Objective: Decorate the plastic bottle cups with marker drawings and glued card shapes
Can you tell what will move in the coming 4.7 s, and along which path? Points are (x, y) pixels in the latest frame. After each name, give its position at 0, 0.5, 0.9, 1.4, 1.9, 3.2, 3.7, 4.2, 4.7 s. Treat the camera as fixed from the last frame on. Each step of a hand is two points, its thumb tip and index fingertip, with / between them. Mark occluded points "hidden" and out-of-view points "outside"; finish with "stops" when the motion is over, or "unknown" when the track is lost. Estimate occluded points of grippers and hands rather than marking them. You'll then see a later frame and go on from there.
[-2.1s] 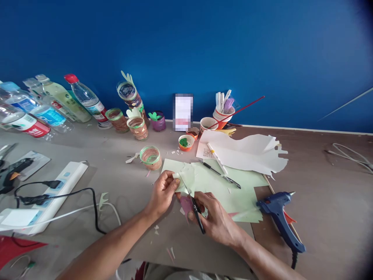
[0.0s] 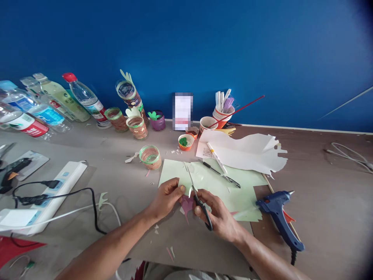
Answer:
black-handled scissors: (198, 201) (196, 200) (196, 199) (196, 199) (196, 200) (189, 208) stops
small light green card piece: (186, 184) (186, 184) (186, 184) (186, 184) (184, 183) (175, 181) stops
left hand: (187, 186)/(183, 197) (188, 188)/(185, 198) (187, 187)/(183, 197) (185, 185)/(179, 196) (179, 179)/(176, 188) (170, 170)/(170, 178) (170, 171)/(170, 178) (170, 171)/(169, 179) (171, 171)/(170, 173)
right hand: (194, 206)/(191, 207) (194, 208)/(186, 204) (192, 206)/(190, 204) (191, 205)/(195, 208) (191, 205)/(192, 206) (191, 216)/(185, 212) stops

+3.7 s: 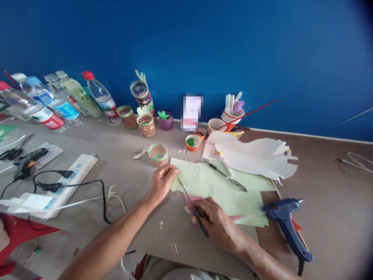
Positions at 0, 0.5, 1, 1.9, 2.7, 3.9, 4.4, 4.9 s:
black-handled scissors: (194, 208) (194, 208) (195, 207) (199, 202) (202, 204) (204, 201) stops
small light green card piece: (181, 180) (181, 180) (180, 180) (188, 182) (191, 185) (198, 182) stops
left hand: (178, 169)/(177, 176) (178, 169)/(176, 177) (179, 169)/(177, 171) (186, 174)/(181, 176) (189, 177)/(183, 180) (198, 187)/(191, 191) (200, 190)/(193, 193) (200, 191)/(193, 194)
right hand: (196, 216)/(191, 212) (196, 216)/(191, 212) (196, 215)/(191, 210) (197, 210)/(193, 203) (197, 209)/(195, 205) (196, 205)/(205, 211) (199, 206)/(200, 209) (203, 203)/(202, 208)

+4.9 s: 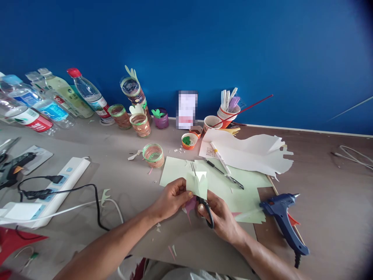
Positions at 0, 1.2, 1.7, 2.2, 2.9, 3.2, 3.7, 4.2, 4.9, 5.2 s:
black-handled scissors: (202, 201) (203, 199) (199, 201) (196, 205) (195, 204) (198, 202) (198, 199) (198, 201) (195, 205) (195, 205)
small light green card piece: (196, 183) (190, 182) (183, 179) (180, 180) (180, 178) (181, 178) (182, 179) (180, 179) (176, 179) (175, 180)
left hand: (197, 192)/(190, 194) (185, 181)/(182, 185) (177, 173)/(175, 174) (174, 170)/(170, 170) (173, 169)/(171, 172) (175, 170)/(171, 173) (178, 172)/(174, 174) (175, 171)/(171, 172) (172, 169)/(170, 171) (172, 169)/(171, 170)
right hand: (199, 205)/(200, 209) (199, 203)/(198, 203) (195, 206)/(192, 203) (193, 212)/(188, 203) (193, 212)/(189, 203) (194, 208)/(191, 203) (195, 205)/(192, 203) (195, 208)/(190, 202) (194, 212)/(189, 203) (195, 212)/(189, 204)

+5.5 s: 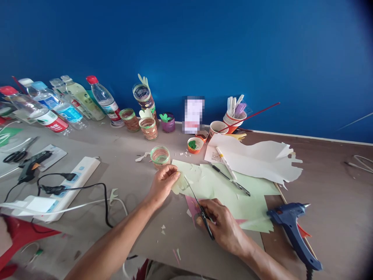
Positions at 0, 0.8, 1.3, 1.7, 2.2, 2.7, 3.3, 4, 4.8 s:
black-handled scissors: (201, 209) (201, 208) (201, 207) (202, 207) (213, 196) (212, 197) (210, 199) (205, 199) (206, 199)
small light green card piece: (181, 183) (185, 188) (185, 188) (185, 188) (183, 181) (184, 182) (189, 182) (192, 183) (196, 186)
jagged light green card offcut: hidden hidden hidden (184, 197) (182, 216) stops
left hand: (181, 173)/(178, 173) (190, 180)/(185, 181) (189, 180)/(184, 181) (189, 180)/(184, 180) (182, 173)/(178, 175) (183, 172)/(179, 175) (185, 175)/(180, 175) (189, 177)/(183, 178) (192, 180)/(186, 180)
right hand: (200, 217)/(195, 210) (199, 214)/(195, 206) (199, 214)/(194, 206) (200, 212)/(196, 206) (207, 200)/(206, 196) (207, 202)/(204, 197) (206, 205)/(203, 198) stops

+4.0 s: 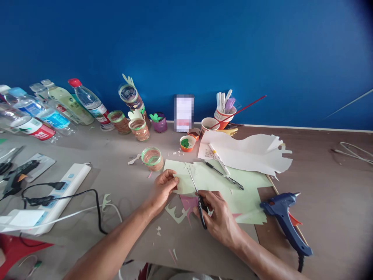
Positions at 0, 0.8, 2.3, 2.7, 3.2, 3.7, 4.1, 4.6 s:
black-handled scissors: (199, 198) (199, 197) (207, 188) (209, 191) (192, 172) (195, 172) (193, 178) (188, 189)
left hand: (180, 177)/(176, 178) (183, 180)/(178, 180) (178, 180)/(173, 180) (179, 182)/(174, 182) (181, 185)/(178, 184) (171, 172)/(180, 179) (184, 185)/(183, 186) (174, 176)/(169, 181)
right hand: (199, 206)/(195, 198) (199, 206)/(195, 196) (209, 194)/(210, 187) (202, 195)/(203, 183) (188, 179)/(193, 165) (190, 179)/(195, 166) (188, 182)/(191, 170) (186, 194)/(185, 185)

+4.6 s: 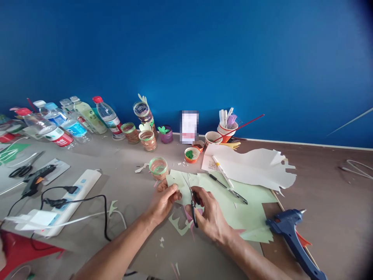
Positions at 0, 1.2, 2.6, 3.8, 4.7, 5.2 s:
black-handled scissors: (192, 199) (188, 201) (188, 200) (199, 184) (194, 197) (194, 202)
small light green card piece: (183, 191) (181, 193) (180, 193) (187, 191) (184, 191) (190, 195)
left hand: (180, 185)/(175, 189) (181, 186)/(180, 187) (180, 185)/(177, 187) (184, 188)/(183, 190) (187, 196)/(187, 196) (189, 196)/(186, 194)
right hand: (191, 204)/(190, 195) (187, 207)/(185, 200) (191, 209)/(185, 198) (197, 191)/(200, 184) (200, 196)/(198, 196) (197, 199)/(203, 207)

